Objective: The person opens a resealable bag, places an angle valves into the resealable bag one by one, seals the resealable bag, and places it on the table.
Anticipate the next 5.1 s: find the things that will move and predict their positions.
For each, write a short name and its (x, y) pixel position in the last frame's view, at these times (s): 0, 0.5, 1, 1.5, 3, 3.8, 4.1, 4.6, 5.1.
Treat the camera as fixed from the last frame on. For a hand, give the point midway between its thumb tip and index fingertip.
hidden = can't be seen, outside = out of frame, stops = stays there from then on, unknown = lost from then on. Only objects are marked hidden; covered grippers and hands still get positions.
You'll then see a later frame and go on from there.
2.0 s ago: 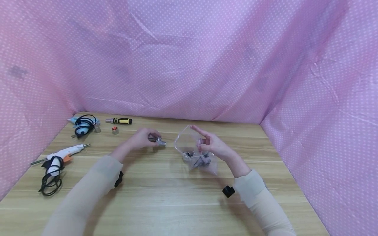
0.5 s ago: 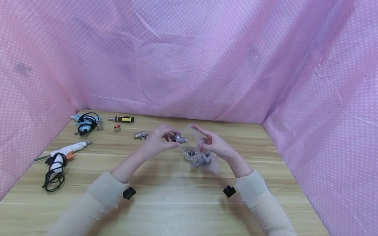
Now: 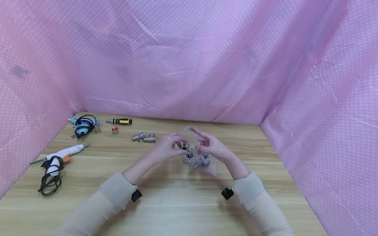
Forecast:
chrome angle valve: (138, 137) (138, 137) (138, 137) (138, 137) (138, 138) (140, 130) (146, 127) (165, 131) (182, 143)
left hand: (186, 148) (180, 141) (159, 134) (142, 137) (133, 137) (135, 129) (140, 125) (161, 130) (178, 143)

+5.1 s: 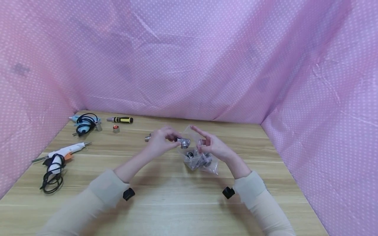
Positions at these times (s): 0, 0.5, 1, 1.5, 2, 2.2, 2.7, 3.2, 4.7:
chrome angle valve: (149, 138) (149, 138) (149, 138) (149, 138) (149, 138) (152, 137) (151, 138) (153, 137) (180, 142)
left hand: (179, 141) (181, 144) (163, 132) (153, 131) (149, 136) (148, 137) (147, 139) (149, 138) (177, 143)

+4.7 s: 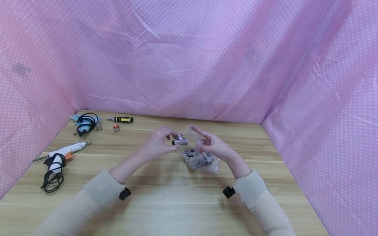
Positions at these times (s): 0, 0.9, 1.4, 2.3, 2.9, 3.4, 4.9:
clear resealable bag with valves: (197, 152) (197, 151) (196, 151) (195, 149) (196, 145) (188, 146) (187, 147)
left hand: (177, 142) (179, 132) (184, 129) (184, 128) (177, 119) (162, 118) (169, 124)
right hand: (194, 139) (194, 138) (193, 139) (191, 172) (215, 149) (213, 127) (187, 122)

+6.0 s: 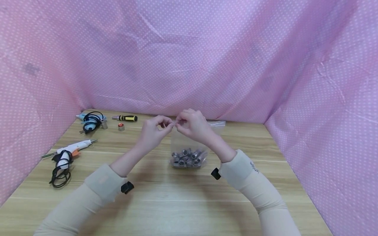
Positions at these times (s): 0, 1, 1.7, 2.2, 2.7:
right hand: (176, 124) (182, 127) (195, 130) (209, 127) (214, 127)

